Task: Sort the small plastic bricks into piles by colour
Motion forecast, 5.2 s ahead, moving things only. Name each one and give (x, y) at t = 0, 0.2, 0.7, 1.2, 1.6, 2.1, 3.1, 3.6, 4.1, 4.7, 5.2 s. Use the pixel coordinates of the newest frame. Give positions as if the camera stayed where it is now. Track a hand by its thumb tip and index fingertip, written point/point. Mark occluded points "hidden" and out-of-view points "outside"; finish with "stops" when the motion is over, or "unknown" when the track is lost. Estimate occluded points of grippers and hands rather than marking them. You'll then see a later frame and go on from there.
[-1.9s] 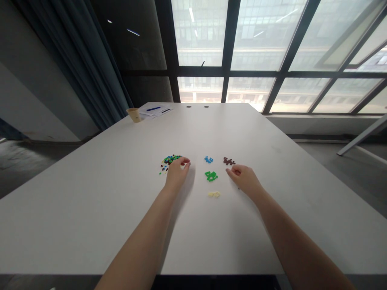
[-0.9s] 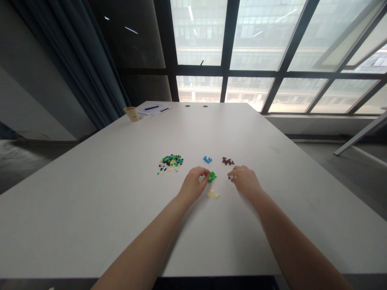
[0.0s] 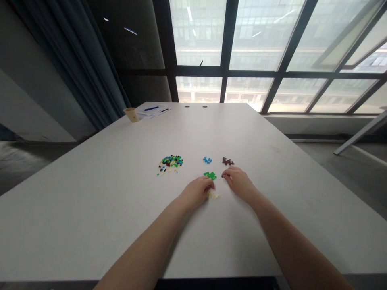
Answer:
small brown brick: (222, 176) (222, 177) (221, 175) (215, 175) (214, 174) (213, 174) (234, 164) (233, 165) (233, 165) hidden hidden
left hand: (207, 189)/(215, 192) (204, 191)/(215, 195) (204, 192)/(215, 192) (216, 179)/(217, 177) (213, 176)/(215, 176) (212, 176)/(213, 174) (208, 172)/(207, 166) (184, 159)/(182, 155) unknown
right hand: (225, 175)/(221, 178) (225, 175)/(221, 178) (224, 174)/(220, 177) (214, 178)/(213, 181) (216, 174)/(214, 179) (215, 175)/(212, 178) (237, 165)/(236, 165) (240, 168)/(235, 166) (239, 167)/(233, 165) (234, 168)/(229, 167) (232, 167)/(227, 167)

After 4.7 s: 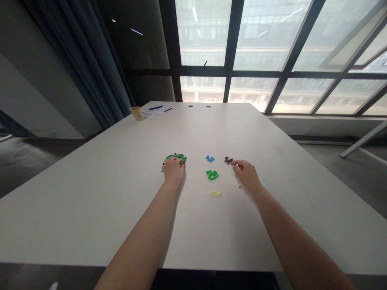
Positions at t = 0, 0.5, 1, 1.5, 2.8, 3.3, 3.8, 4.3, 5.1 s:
small brown brick: hidden (197, 160) (216, 170) (216, 170) (235, 165) hidden hidden hidden hidden
left hand: (184, 164)/(184, 164) (196, 160)/(196, 160) (213, 171)/(215, 170) (214, 172)/(215, 170) (190, 157)/(189, 157) (185, 158)/(186, 157) (181, 167)/(184, 165) (182, 164)/(184, 166) (179, 164)/(181, 164)
right hand: (235, 166)/(230, 165) (234, 165)/(228, 165) (218, 171)/(216, 170) (219, 171)/(216, 171) (238, 165)/(237, 166) (238, 161)/(239, 167) (223, 175)/(234, 181) (222, 175)/(234, 181) (235, 164)/(245, 173)

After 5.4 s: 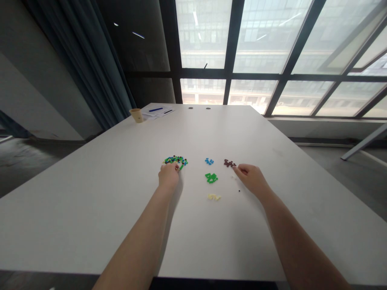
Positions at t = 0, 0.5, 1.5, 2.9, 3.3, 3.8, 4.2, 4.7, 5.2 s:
small pale yellow brick: hidden hidden (215, 176) (219, 194) hidden hidden hidden hidden hidden
long green brick: hidden hidden hidden hidden hidden hidden (208, 169) (216, 173) (214, 174)
left hand: (176, 169)/(178, 169) (177, 167)/(179, 169) (213, 175)/(208, 169) (195, 168)/(196, 166) (176, 169)/(179, 168) (182, 168)/(181, 168) (203, 171)/(203, 171) (214, 176)/(213, 173) (212, 175)/(212, 173)
right hand: (235, 168)/(244, 177) (234, 168)/(245, 177) (218, 175)/(216, 176) (225, 192)/(218, 195) (228, 184)/(220, 187) (225, 182)/(223, 187) (220, 176)/(218, 171) stops

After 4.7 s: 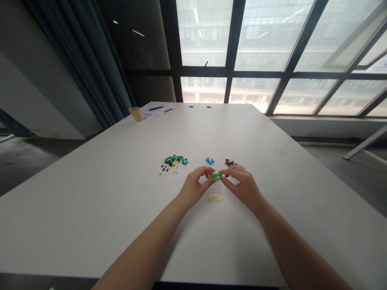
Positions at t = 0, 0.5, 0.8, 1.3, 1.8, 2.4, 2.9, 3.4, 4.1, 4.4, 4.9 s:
long green brick: (218, 175) (216, 176) (216, 176) (204, 182) hidden hidden hidden hidden hidden hidden hidden
small blue brick: hidden hidden hidden hidden hidden hidden (207, 168) (217, 176) (200, 167) (216, 175) (217, 166)
left hand: (216, 178)/(215, 175) (214, 176)/(214, 175) (215, 176)/(214, 174) (203, 181)/(204, 180) (187, 166)/(189, 166) (184, 167)/(186, 166) (205, 170)/(206, 161) (214, 178)/(214, 177) (199, 168)/(202, 168) (213, 175)/(212, 175) (184, 165)/(186, 162)
right hand: (221, 176)/(218, 176) (221, 177)/(219, 175) (221, 177)/(219, 175) (223, 177)/(220, 171) (225, 177)/(222, 175) (226, 179)/(223, 182) (222, 178)/(219, 175) (220, 178)/(217, 177) (226, 174)/(222, 173) (220, 177)/(218, 175) (220, 167)/(218, 168)

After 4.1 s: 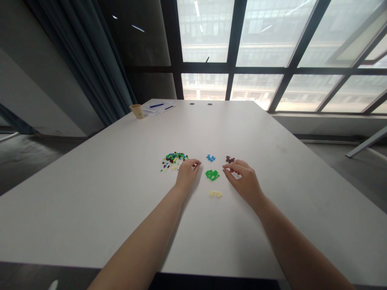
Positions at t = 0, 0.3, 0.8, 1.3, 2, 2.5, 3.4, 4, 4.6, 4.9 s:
small blue brick: (200, 164) (216, 170) (218, 162) (214, 161) hidden hidden hidden hidden hidden hidden
small blue brick: hidden hidden hidden hidden (211, 168) (215, 169) (215, 168) (217, 160) stops
left hand: (200, 164)/(202, 164) (213, 171)/(213, 171) (184, 161)/(187, 159) (183, 164)/(185, 164) (209, 169)/(211, 164) (214, 170)/(213, 168) (211, 169)/(211, 167) (182, 169)/(182, 167) (178, 168)/(179, 169) (179, 163)/(183, 165)
right hand: (226, 170)/(222, 169) (220, 173)/(219, 171) (220, 163)/(218, 164) (215, 161)/(215, 162) (214, 174)/(212, 168) (216, 170)/(215, 168) (218, 169)/(216, 168) (218, 161)/(218, 161) (224, 165)/(226, 167) (229, 170)/(231, 174)

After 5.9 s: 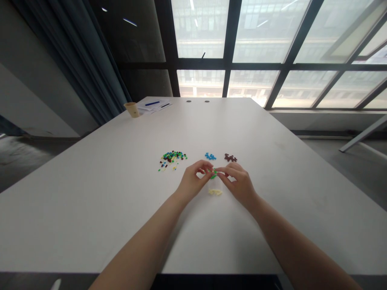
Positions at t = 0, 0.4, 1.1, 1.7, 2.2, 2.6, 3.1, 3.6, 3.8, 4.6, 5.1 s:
small pale yellow brick: (213, 171) (215, 172) (215, 183) (217, 192) hidden hidden hidden hidden hidden hidden hidden
small blue brick: hidden hidden hidden hidden hidden hidden (213, 172) (215, 176) (215, 176) (219, 166) (214, 157)
left hand: (214, 172)/(213, 170) (214, 174)/(215, 170) (212, 181)/(216, 170) (201, 168)/(202, 163) (180, 171)/(183, 170) (179, 167)/(181, 169) (214, 172)/(213, 170) (215, 175)/(215, 171) (214, 176)/(215, 170) (191, 167)/(193, 161) (173, 168)/(179, 168)
right hand: (219, 173)/(214, 172) (218, 174)/(214, 173) (216, 185)/(212, 185) (221, 191)/(217, 195) (226, 176)/(235, 181) (225, 177)/(233, 182) (220, 175)/(222, 175) (218, 177)/(213, 174) (218, 176)/(213, 174) (219, 167)/(217, 167) (215, 156)/(214, 157)

